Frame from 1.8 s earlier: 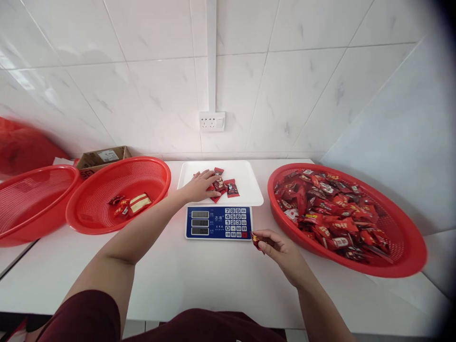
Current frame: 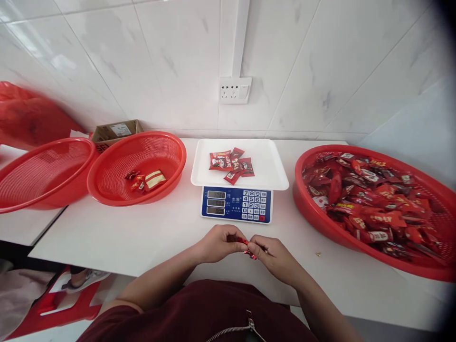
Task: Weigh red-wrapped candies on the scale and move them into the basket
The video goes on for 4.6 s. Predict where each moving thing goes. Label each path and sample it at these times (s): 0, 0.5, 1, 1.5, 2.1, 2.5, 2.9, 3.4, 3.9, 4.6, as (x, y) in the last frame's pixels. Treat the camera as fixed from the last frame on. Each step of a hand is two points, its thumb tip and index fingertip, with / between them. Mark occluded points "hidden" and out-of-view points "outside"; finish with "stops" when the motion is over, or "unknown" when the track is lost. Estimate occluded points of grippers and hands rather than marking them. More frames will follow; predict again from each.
red candy with yellow lettering: (248, 247) (240, 244) (244, 257) (250, 254) (236, 244) (237, 245) (236, 242) (236, 240) (233, 243) (233, 241)
red plastic basket: (46, 174) (46, 174) (46, 174) (46, 174) (46, 174) (46, 174) (46, 174) (46, 174) (96, 204) (140, 161)
left hand: (253, 249)/(247, 248) (244, 249)/(237, 247) (245, 263)/(237, 264) (251, 254)/(242, 264) (231, 172)/(229, 158) (234, 177)/(232, 162) (236, 178)/(234, 163) (185, 169)/(178, 153) (159, 197)/(157, 184) (185, 172)/(183, 159)
right hand: (246, 243)/(252, 258) (241, 242)/(249, 259) (239, 266)/(244, 276) (250, 262)/(251, 276) (241, 243)/(241, 257) (244, 248)/(241, 260) (240, 245)/(239, 257) (240, 243)/(240, 255) (236, 247)/(238, 258) (234, 246)/(236, 255)

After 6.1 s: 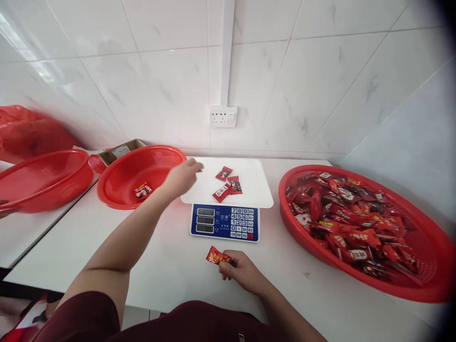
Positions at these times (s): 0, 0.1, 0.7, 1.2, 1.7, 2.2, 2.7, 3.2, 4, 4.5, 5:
red candy with yellow lettering: (217, 257) (217, 259) (218, 259) (216, 259) (215, 263) (217, 255) (322, 210) hidden hidden hidden hidden
red candy with white picture: (197, 167) (192, 169) (160, 182) stops
red candy with white label: (221, 193) (221, 193) (214, 179) (151, 174) stops
large red packet with yellow characters: hidden hidden hidden hidden hidden hidden hidden hidden hidden (295, 172) (235, 173)
left hand: (192, 173)/(201, 169) (184, 168)/(188, 161) (208, 179)/(213, 177) (236, 184)/(232, 170) (232, 184)/(237, 181) (194, 186)/(194, 180) (248, 227)/(248, 203) (216, 191)/(220, 182) (207, 189)/(211, 185) (210, 194)/(214, 191) (216, 193)/(221, 188)
right hand: (218, 261)/(221, 272) (218, 263)/(221, 273) (218, 263)/(222, 273) (217, 264)/(221, 273) (215, 267)/(220, 279) (216, 258)/(218, 268) (317, 221)/(315, 223) (341, 216)/(346, 200) (308, 192)/(323, 199) (305, 170)/(313, 182) (242, 178)/(243, 188)

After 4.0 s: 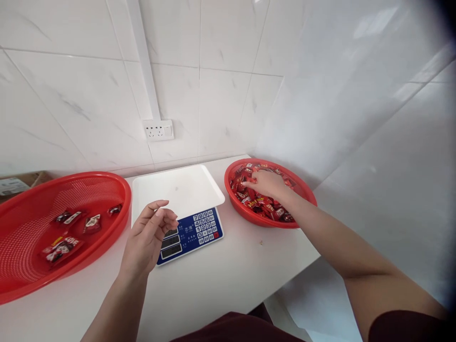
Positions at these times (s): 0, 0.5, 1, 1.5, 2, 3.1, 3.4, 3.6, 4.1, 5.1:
large red packet with yellow characters: hidden (233, 170) (187, 184) stops
handful of red-orange candies: hidden hidden (205, 204) (187, 241) (204, 238) (186, 230) (177, 228) (173, 228) (165, 226) (158, 228)
left hand: (164, 210)/(166, 203) (168, 214)/(172, 209) (174, 210)/(178, 203) (190, 219)/(199, 215) (200, 222)/(209, 224) (187, 218)/(194, 216) (180, 215)/(186, 215) (177, 214)/(183, 214) (167, 212)/(174, 212) (157, 209)/(164, 211)
right hand: (244, 182)/(253, 184) (238, 167)/(245, 174) (194, 187)/(198, 196) (186, 253)/(179, 234) (210, 235)/(200, 216) (269, 192)/(263, 190) (271, 196)/(264, 192) (271, 195)/(263, 191) (270, 178)/(268, 179) (195, 197)/(189, 192)

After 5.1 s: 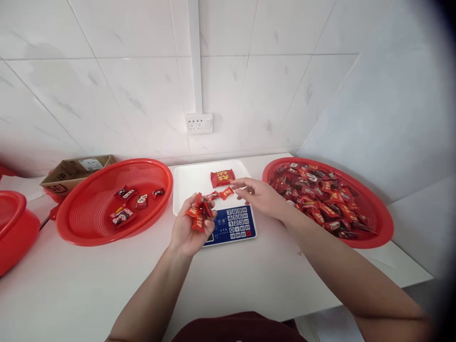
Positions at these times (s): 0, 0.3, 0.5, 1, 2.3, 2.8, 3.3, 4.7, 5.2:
handful of red-orange candies: (199, 213) (212, 223) (216, 230) (243, 261) (232, 276) (228, 277) stops
small dark red candy: hidden (224, 211) (232, 211) (219, 192) stops
left hand: (198, 195)/(206, 198) (214, 205)/(223, 203) (224, 215)/(233, 209) (252, 250)/(256, 238) (249, 255)/(251, 256) (244, 255)/(244, 255) stops
right hand: (235, 190)/(228, 184) (229, 218)/(223, 208) (236, 217)/(235, 216) (242, 197)/(237, 182) (299, 217)/(288, 218) (289, 207)/(274, 193) (293, 188)/(294, 186) (290, 195)/(280, 185) (294, 196)/(285, 187)

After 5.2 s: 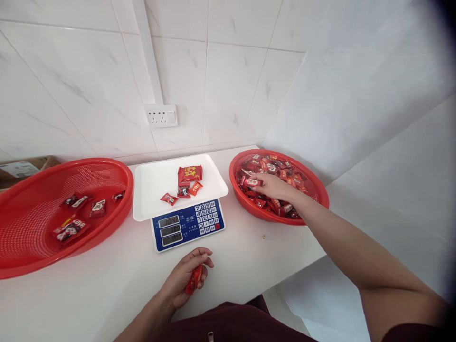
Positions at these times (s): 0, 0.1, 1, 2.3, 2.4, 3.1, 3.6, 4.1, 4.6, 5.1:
handful of red-orange candies: (194, 278) (193, 281) (194, 282) (216, 273) (218, 275) (220, 262) (220, 264) (220, 262) stops
red candy with white patch: (251, 181) (251, 183) (170, 189) stops
left hand: (209, 254)/(210, 253) (208, 254)/(209, 253) (207, 257)/(210, 256) (216, 268)/(225, 259) (214, 267)/(224, 258) (211, 187)/(207, 172) (199, 194)/(199, 176) (197, 191)/(200, 176) (197, 191)/(201, 179) (201, 184)/(200, 175)
right hand: (255, 188)/(248, 180) (253, 187)/(247, 179) (216, 233)/(212, 232) (209, 241)/(204, 261) (210, 241)/(205, 262) (216, 242)/(206, 256) (216, 243)/(206, 257) (218, 240)/(207, 253) stops

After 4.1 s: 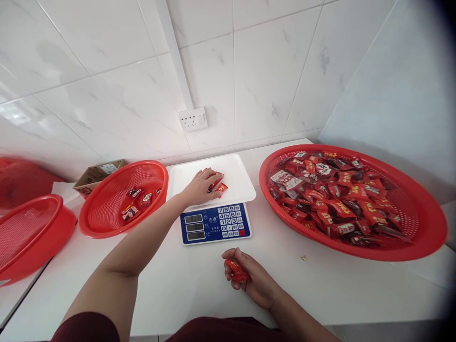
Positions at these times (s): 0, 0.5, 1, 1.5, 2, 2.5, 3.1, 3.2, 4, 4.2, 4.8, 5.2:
handful of red-orange candies: (237, 271) (236, 270) (236, 269) (237, 267) (235, 263) (236, 263) (205, 259) (210, 258) (229, 264) (225, 270) (248, 255) (255, 204)
left hand: (220, 192)/(225, 177) (220, 192)/(226, 180) (224, 186)/(225, 175) (208, 225)/(211, 217) (206, 227)/(201, 201) (239, 270)/(235, 266) (211, 252)/(211, 259) (216, 254)/(215, 259) (222, 237)/(232, 249) (223, 233)/(235, 245) (220, 246)/(235, 242) (226, 262)/(237, 255)
right hand: (236, 247)/(225, 258) (236, 246)/(224, 255) (236, 247)/(225, 254) (236, 246)/(225, 254) (237, 246)/(226, 250) (241, 236)/(220, 236) (320, 205)/(296, 195) (263, 239)/(250, 221) (227, 273)/(223, 268) (222, 276)/(219, 271) (243, 253)/(238, 252) (242, 205)/(245, 204)

